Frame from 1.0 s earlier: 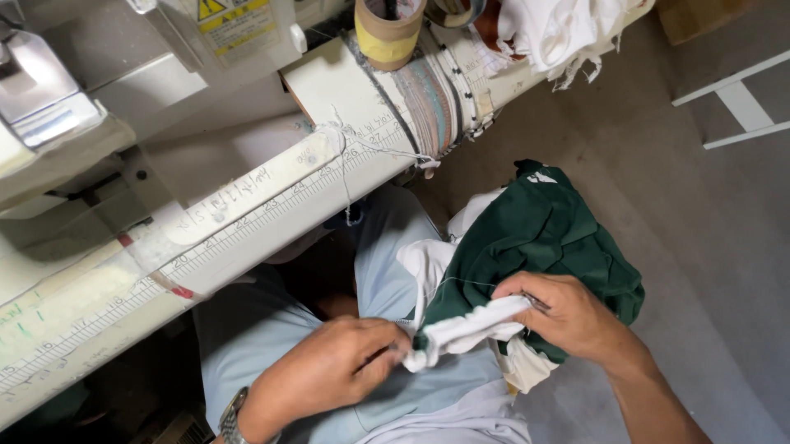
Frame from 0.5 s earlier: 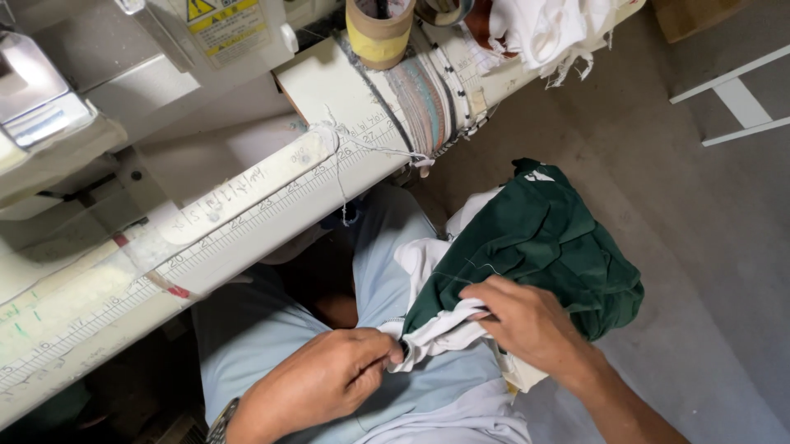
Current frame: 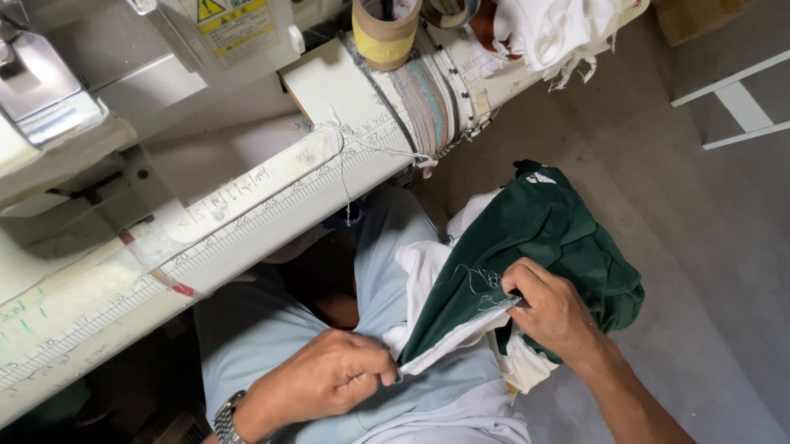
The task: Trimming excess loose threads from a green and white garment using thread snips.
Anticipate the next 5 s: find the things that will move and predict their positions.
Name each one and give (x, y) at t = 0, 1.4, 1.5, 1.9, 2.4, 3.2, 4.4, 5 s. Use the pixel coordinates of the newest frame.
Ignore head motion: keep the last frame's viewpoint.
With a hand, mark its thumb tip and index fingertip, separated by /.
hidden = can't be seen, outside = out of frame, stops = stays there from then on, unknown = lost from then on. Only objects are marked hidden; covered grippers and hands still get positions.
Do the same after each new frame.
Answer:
thread snips: (520, 300) (533, 292) (529, 294) (472, 342) (521, 301) (533, 302) (539, 321) (587, 321)
left hand: (378, 369)/(389, 385) (398, 359)/(402, 376) (397, 366)/(401, 385) (423, 351)/(432, 367) (392, 368)/(409, 369) (382, 351)/(380, 371) (455, 298)/(468, 290) (449, 314)/(457, 314)
right hand: (529, 303)/(516, 297) (530, 294)/(521, 289) (525, 298)/(515, 292) (443, 350)/(444, 345) (500, 305)/(498, 301) (504, 310)/(509, 309) (498, 330)/(489, 347) (566, 304)/(547, 299)

